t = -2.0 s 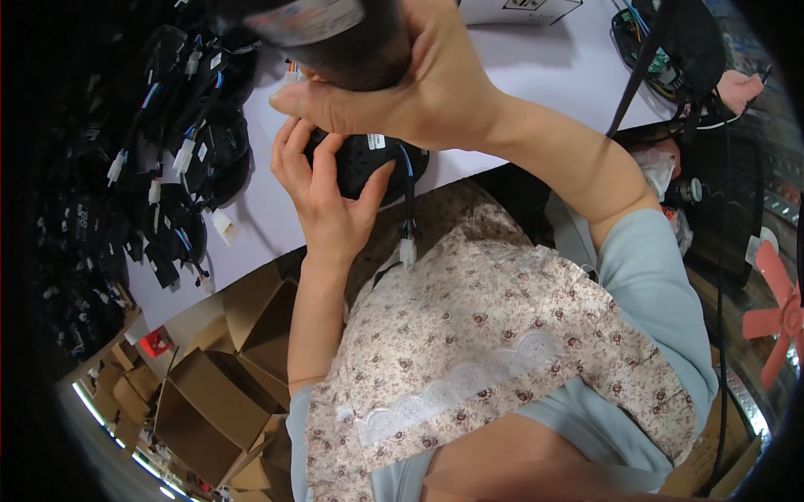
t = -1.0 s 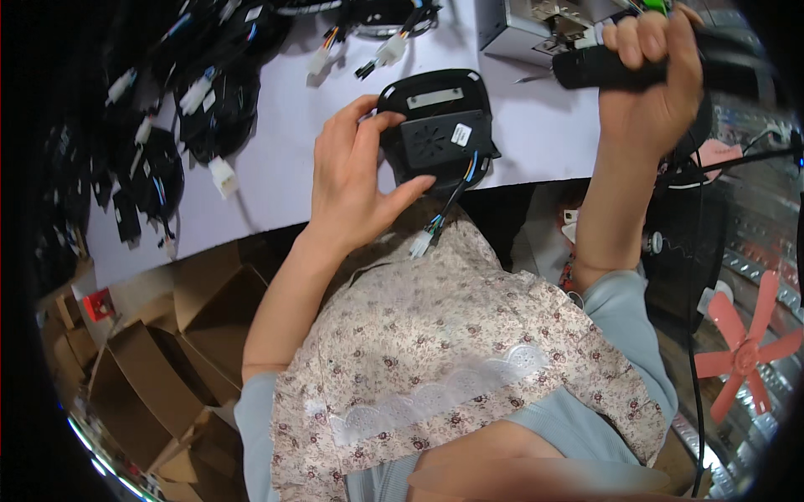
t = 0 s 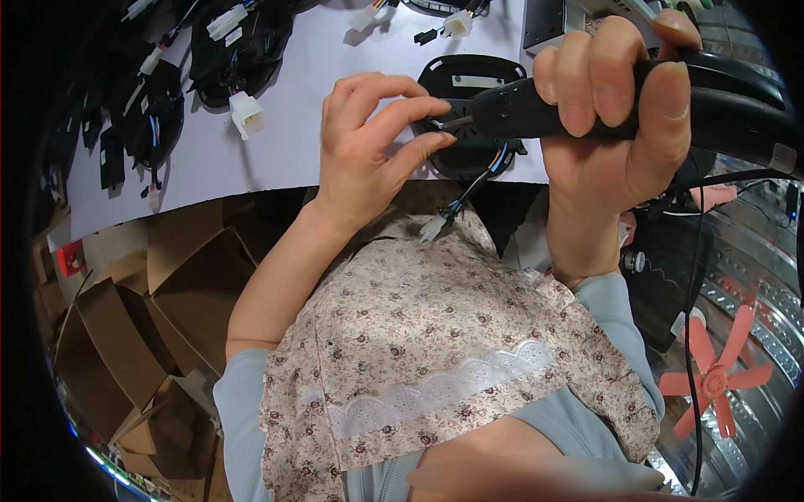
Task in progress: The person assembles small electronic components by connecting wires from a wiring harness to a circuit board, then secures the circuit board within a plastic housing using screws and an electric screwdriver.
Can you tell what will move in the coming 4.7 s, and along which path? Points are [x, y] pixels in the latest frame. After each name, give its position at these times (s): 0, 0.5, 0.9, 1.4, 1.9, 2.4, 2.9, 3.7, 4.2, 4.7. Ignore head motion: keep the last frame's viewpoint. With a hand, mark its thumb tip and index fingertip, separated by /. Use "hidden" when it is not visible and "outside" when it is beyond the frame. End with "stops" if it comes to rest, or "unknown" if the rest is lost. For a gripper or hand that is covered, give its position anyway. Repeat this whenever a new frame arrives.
black electric screwdriver: [641, 103] [649, 121] [637, 111] [600, 65] [553, 46] [698, 140] [702, 141] [736, 116] [700, 85] [650, 104]
black plastic housing with wires: [471, 115] [471, 115] [468, 115] [467, 117] [454, 144] [238, 294] hidden hidden hidden hidden
black plastic housing with wires: [239, 50] [239, 50] [239, 50] [239, 50] [239, 50] [239, 50] [239, 50] [390, 108] [398, 111] [400, 106]
left hand: [434, 139]/[432, 109] [440, 142]/[441, 125] [448, 151]/[441, 106] [446, 151]/[443, 96] [444, 158]/[439, 99] [226, 289]/[224, 289] [199, 175]/[199, 159] [378, 153]/[385, 94] [387, 158]/[396, 96] [401, 147]/[381, 94]
right hand: [679, 75]/[655, 18] [726, 149]/[719, 71] [699, 130]/[685, 52] [482, 61]/[518, 17] [404, 102]/[430, 59] [733, 150]/[732, 120] [732, 145]/[729, 123] [751, 98]/[751, 92] [678, 37]/[687, 18] [653, 59]/[652, 22]

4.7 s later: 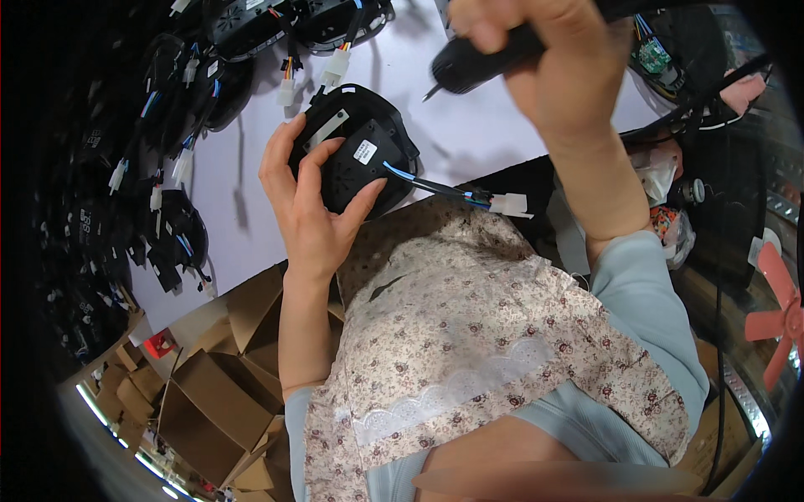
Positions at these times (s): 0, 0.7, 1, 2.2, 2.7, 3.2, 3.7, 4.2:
black electric screwdriver: [553, 28] [389, 45] [354, 51] outside [376, 28] [384, 79] [354, 72] [352, 81]
black plastic housing with wires: [354, 151] [356, 162] [356, 161] [404, 133] [396, 141] stops
left hand: [379, 181]/[336, 146] [379, 180]/[335, 145] [379, 176]/[331, 140] [406, 169]/[369, 125] [408, 169]/[369, 126] unknown
right hand: outside [327, 121]/[303, 61] [304, 115]/[279, 67] outside [301, 112]/[329, 40] [320, 149]/[321, 100] [307, 138]/[310, 78] [299, 146]/[293, 93]

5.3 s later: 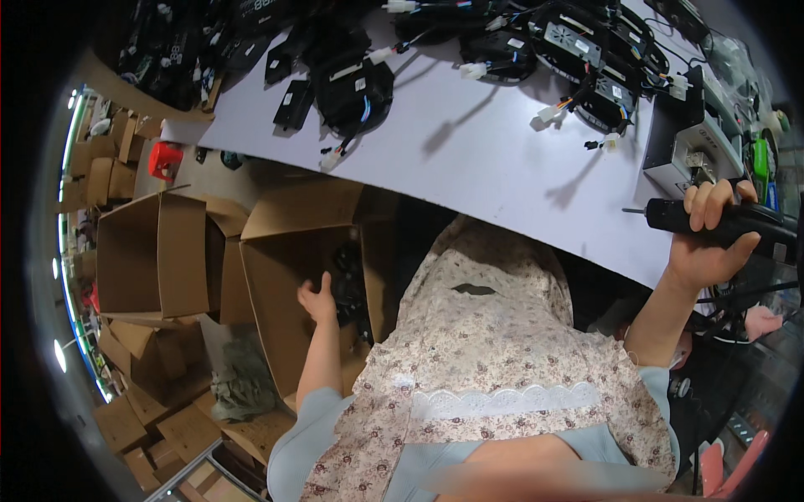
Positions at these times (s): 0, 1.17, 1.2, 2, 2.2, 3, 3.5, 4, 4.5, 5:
black electric screwdriver: [726, 223] [751, 223] [744, 220] [679, 201] [675, 194] [773, 242] [755, 209] [668, 170] [657, 176] [671, 149]
black plastic housing with wires: [354, 93] [556, 189] [556, 189] [552, 188] [551, 188] [569, 194] [571, 193] [569, 199] [567, 201] [550, 189]
left hand: [322, 275]/[309, 279] [545, 219]/[559, 175] [547, 217]/[560, 174] unknown
right hand: [759, 252]/[736, 179] [765, 186]/[768, 176] [768, 193]/[769, 181] [649, 163]/[663, 144] [647, 157]/[656, 143] [786, 219]/[791, 216] [771, 183]/[775, 177] [611, 151]/[629, 116] [556, 200]/[585, 152] [609, 152]/[604, 135]

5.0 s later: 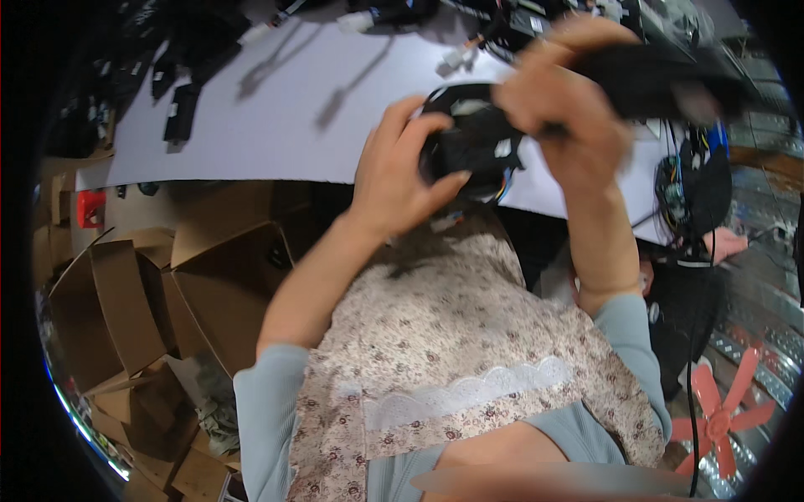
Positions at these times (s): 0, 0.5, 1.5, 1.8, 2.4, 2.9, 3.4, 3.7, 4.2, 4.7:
black electric screwdriver: [622, 82] [707, 179] [720, 201] [719, 190] [732, 189] [710, 135] [663, 154] [614, 120] [588, 99] [571, 62]
black plastic housing with wires: [470, 143] [296, 295] hidden hidden hidden hidden hidden hidden hidden hidden
black plastic housing with wires: [538, 7] [538, 7] outside outside outside [436, 136] [447, 135] [448, 138] [449, 142] [450, 147]
left hand: [459, 179]/[443, 126] [283, 278]/[273, 287] outside outside outside [412, 135]/[366, 83] [441, 171]/[430, 120] unknown
right hand: [536, 92]/[527, 72] [737, 181]/[734, 168] [741, 202]/[743, 191] [738, 189]/[739, 178] [747, 184]/[751, 173] [696, 100]/[708, 85] [620, 113]/[627, 86] [563, 85]/[572, 70] [531, 88]/[542, 65] [514, 106]/[528, 55]

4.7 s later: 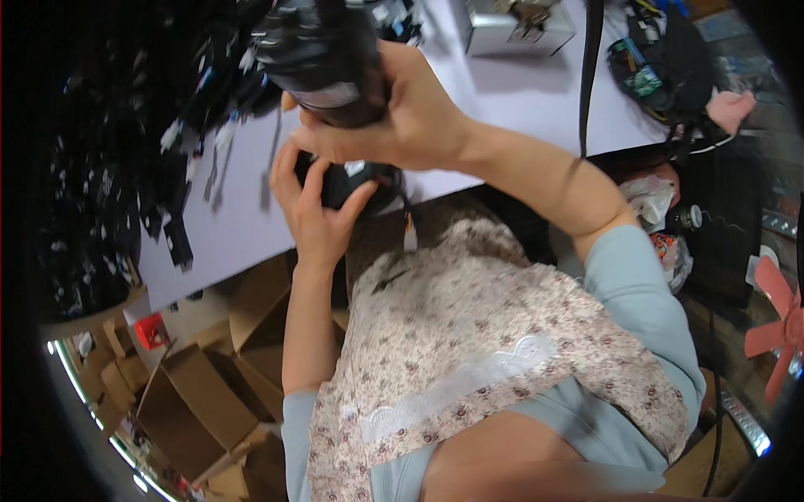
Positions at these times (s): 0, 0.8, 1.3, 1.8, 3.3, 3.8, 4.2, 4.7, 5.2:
black electric screwdriver: [329, 63] outside [442, 51] [418, 73] outside [569, 35] [490, 32] [409, 34] [661, 22]
black plastic housing with wires: [352, 173] [435, 139] [434, 147] [424, 162] hidden hidden hidden hidden hidden
black plastic housing with wires: [371, 34] [371, 34] [371, 34] [371, 34] [367, 25] [386, 126] [385, 129] [386, 140] [401, 125]
left hand: [368, 187]/[332, 159] [427, 183]/[402, 129] [427, 181]/[401, 135] [425, 184]/[402, 138] [369, 42]/[357, 9] [399, 152]/[376, 113] [400, 152]/[374, 116] [399, 150]/[370, 111] [413, 148]/[387, 109]
right hand: [298, 149]/[293, 94] outside [365, 118]/[362, 77] [343, 157]/[332, 127] outside [493, 16]/outside [408, 49]/[418, 6] [360, 56]/[368, 17] outside

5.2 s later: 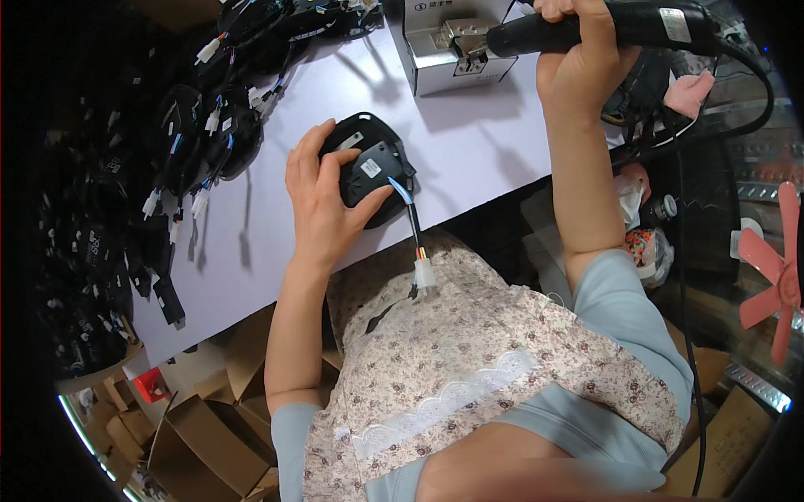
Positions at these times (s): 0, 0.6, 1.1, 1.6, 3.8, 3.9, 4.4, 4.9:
black electric screwdriver: [603, 28] [480, 45] [347, 94] [290, 138] [488, 84] [470, 90] [411, 105] [354, 108]
black plastic housing with wires: [366, 169] [362, 178] [357, 186] [369, 203] hidden hidden hidden hidden
black plastic housing with wires: [180, 129] hidden hidden hidden [340, 202] stops
left hand: [380, 190]/[351, 156] [377, 201]/[344, 166] [381, 200]/[346, 166] [381, 204]/[344, 161] [351, 231]/[326, 196] [354, 228]/[325, 193] stops
right hand: outside [439, 3]/outside [295, 160]/[294, 121] [265, 212]/[257, 179] [398, 75]/[413, 33] [386, 96]/[395, 52] [341, 140]/[341, 100] [305, 178]/[304, 143]

